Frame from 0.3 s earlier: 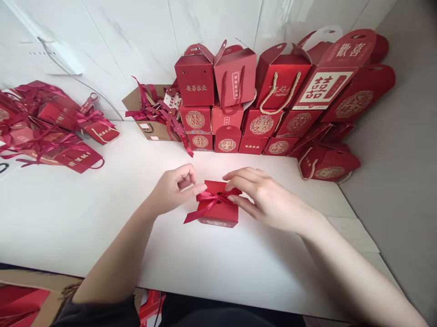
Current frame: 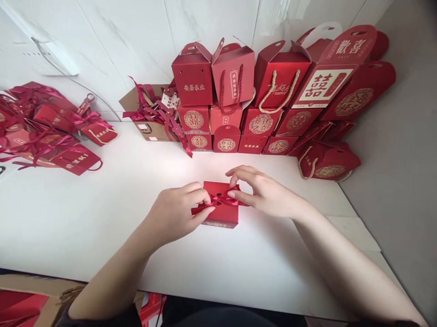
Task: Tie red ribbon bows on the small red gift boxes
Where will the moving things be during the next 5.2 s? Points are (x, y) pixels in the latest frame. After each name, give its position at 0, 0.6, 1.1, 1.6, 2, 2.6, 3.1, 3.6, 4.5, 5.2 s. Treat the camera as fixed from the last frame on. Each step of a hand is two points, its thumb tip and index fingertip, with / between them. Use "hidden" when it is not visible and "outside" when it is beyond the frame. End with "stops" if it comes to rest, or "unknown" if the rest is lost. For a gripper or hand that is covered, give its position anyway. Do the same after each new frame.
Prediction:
small red gift box with ribbon bow: (221, 204) (220, 204) (220, 205) (219, 205) (219, 204) (219, 177) (215, 173) (205, 166) (204, 167) (212, 183)
left hand: (209, 208)/(203, 209) (202, 228)/(190, 239) (201, 227)/(187, 235) (199, 233)/(192, 236) (185, 221)/(200, 182) (215, 198)/(203, 160) (211, 192)/(197, 160) (208, 187)/(187, 159) (203, 185)/(186, 156) (193, 186)/(201, 161)
right hand: (233, 193)/(233, 191) (231, 192)/(237, 196) (230, 196)/(236, 203) (232, 184)/(229, 197) (240, 171)/(237, 175) (251, 160)/(241, 165) (239, 177)/(236, 157) (237, 177)/(238, 163) (233, 179)/(225, 181) (253, 165)/(248, 173)

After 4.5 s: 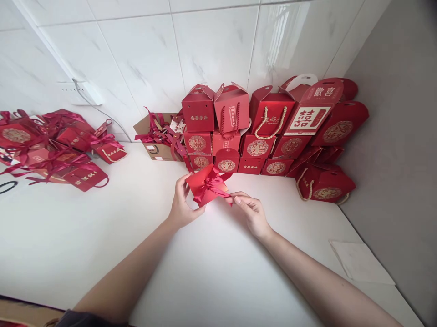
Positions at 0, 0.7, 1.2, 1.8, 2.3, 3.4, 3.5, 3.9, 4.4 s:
small red gift box with ribbon bow: (207, 186) (214, 202) (215, 202) (207, 214) (207, 218) (206, 225) (204, 225) (206, 217) (213, 221)
left hand: (206, 204)/(191, 176) (197, 205)/(205, 181) (203, 196)/(204, 197) (195, 195)/(191, 204) (200, 208)/(198, 207) (201, 215)/(197, 213) (200, 215)/(196, 214) (203, 210)/(202, 212) (211, 216)/(213, 217)
right hand: (235, 199)/(227, 201) (254, 185)/(249, 193) (237, 196)/(236, 199) (230, 238)/(224, 219) (222, 232)/(218, 236) (235, 193)/(222, 195) (234, 196)/(225, 198) (239, 225)/(242, 225) (241, 229)/(243, 233)

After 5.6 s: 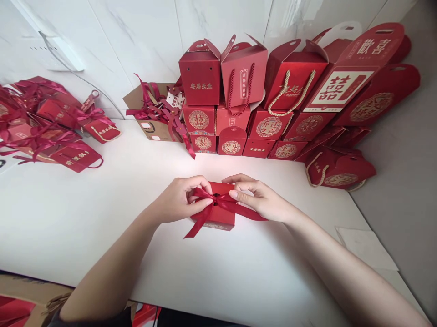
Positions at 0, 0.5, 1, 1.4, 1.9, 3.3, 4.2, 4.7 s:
small red gift box with ribbon bow: (215, 206) (217, 205) (217, 203) (217, 203) (219, 210) (179, 220) (93, 133) (93, 133)
left hand: (211, 201)/(209, 198) (212, 201)/(214, 203) (207, 188)/(207, 189) (213, 198)/(211, 194) (210, 191)/(210, 194) (181, 219)/(175, 167) (182, 163)/(175, 153) (184, 163)/(179, 154)
right hand: (231, 192)/(233, 206) (231, 194)/(237, 207) (233, 193)/(234, 205) (233, 189)/(235, 198) (238, 225)/(251, 245) (239, 214)/(239, 219) (295, 137)/(289, 139) (320, 149)/(331, 147)

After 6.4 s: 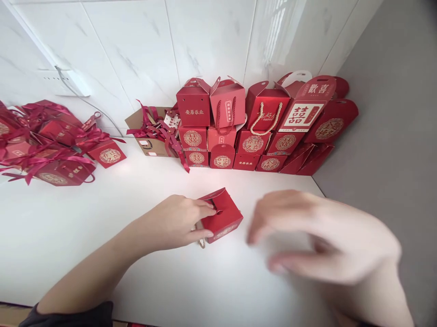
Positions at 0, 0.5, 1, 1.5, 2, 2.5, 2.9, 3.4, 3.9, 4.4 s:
red gift box with gold rope handles: (220, 215) (216, 216) (217, 213) (218, 206) (217, 207) (217, 206) (223, 202) (220, 205) stops
red satin ribbon: hidden hidden hidden hidden (181, 163) (184, 162) (206, 204) (215, 178) (226, 203) (238, 239)
left hand: (212, 227)/(217, 221) (210, 232)/(209, 238) (207, 221)/(214, 218) (210, 219)/(213, 207) (185, 163)/(183, 160) (190, 171)/(192, 166) (199, 218)/(219, 208) (203, 194)/(214, 176) (222, 239)/(207, 253) (216, 313)/(210, 310)

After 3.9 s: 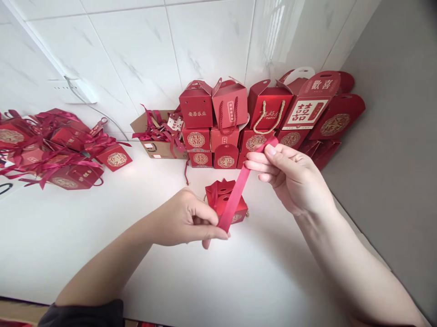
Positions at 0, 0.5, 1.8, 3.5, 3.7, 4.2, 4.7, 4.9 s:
red gift box with gold rope handles: (226, 203) (226, 203) (226, 203) (226, 203) (227, 202) (225, 210) stops
red satin ribbon: (232, 202) (245, 238) (234, 222) (215, 206) (269, 200) (271, 209) (270, 220) (270, 221)
left hand: (229, 238)/(214, 251) (225, 310)/(220, 307) (239, 252)/(260, 252) (226, 211)/(217, 214) (228, 215)/(221, 178) (209, 200)/(219, 204) (220, 207)/(221, 205) (222, 206)/(224, 200)
right hand: (266, 147)/(259, 157) (287, 132)/(286, 135) (246, 183)/(228, 179) (222, 207)/(222, 211) (243, 190)/(253, 200) (249, 185)/(254, 196) (252, 198)/(249, 210) (254, 202)/(250, 214)

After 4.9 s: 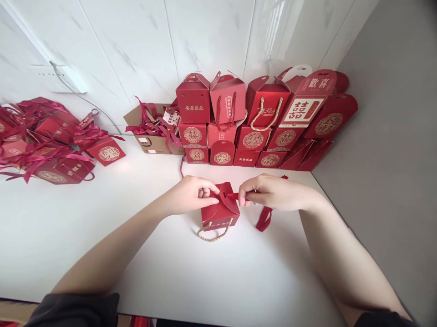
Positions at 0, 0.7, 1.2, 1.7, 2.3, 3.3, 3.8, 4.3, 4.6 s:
red satin ribbon: (264, 216) (262, 212) (260, 211) (262, 218) (261, 219) (230, 205) (231, 205) (234, 208) (235, 208)
left hand: (218, 202)/(220, 196) (219, 203)/(221, 198) (218, 204)/(220, 200) (217, 201)/(221, 194) (221, 200)/(224, 201) (199, 164)/(198, 167) (204, 192)/(219, 176) (208, 177)/(207, 184) (207, 179)/(207, 185)
right hand: (250, 198)/(245, 209) (246, 195)/(241, 206) (246, 194)/(240, 203) (242, 199)/(237, 207) (242, 198)/(242, 207) (233, 199)/(227, 201) (232, 184)/(221, 183) (221, 194)/(217, 203) (220, 190)/(218, 199)

